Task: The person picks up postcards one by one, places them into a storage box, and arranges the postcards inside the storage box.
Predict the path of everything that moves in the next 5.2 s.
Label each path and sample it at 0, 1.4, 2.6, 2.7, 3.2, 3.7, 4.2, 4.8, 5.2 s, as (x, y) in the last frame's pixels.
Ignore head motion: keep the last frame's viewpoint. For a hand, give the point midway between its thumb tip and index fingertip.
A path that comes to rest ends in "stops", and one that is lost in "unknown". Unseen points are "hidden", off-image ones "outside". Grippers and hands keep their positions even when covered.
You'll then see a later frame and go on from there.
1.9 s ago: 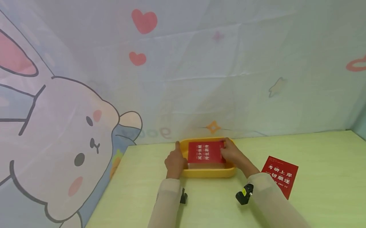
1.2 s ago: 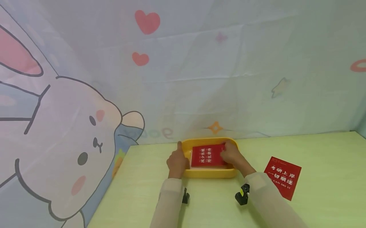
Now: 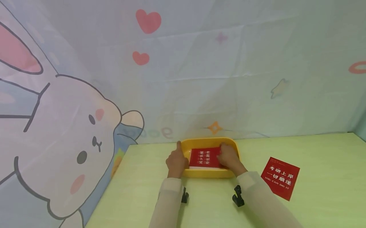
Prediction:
right hand: (221, 149) (220, 149) (217, 142) (218, 141) (221, 139) (229, 137) (233, 137) (246, 139) (253, 144)

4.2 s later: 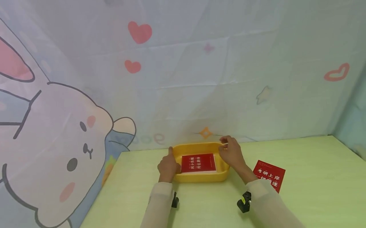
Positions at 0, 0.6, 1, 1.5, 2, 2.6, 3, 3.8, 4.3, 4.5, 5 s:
right hand: (223, 141) (236, 143) (242, 148) (248, 155) (255, 159) (257, 162) (258, 163) (259, 163) stops

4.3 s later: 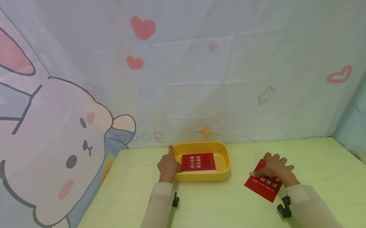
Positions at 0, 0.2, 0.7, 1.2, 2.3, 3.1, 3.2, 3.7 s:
red postcard reading YOU CAN DO IT: (265, 180) (265, 179) (265, 178) (265, 177) (264, 177) (262, 164) (261, 163) (246, 154)

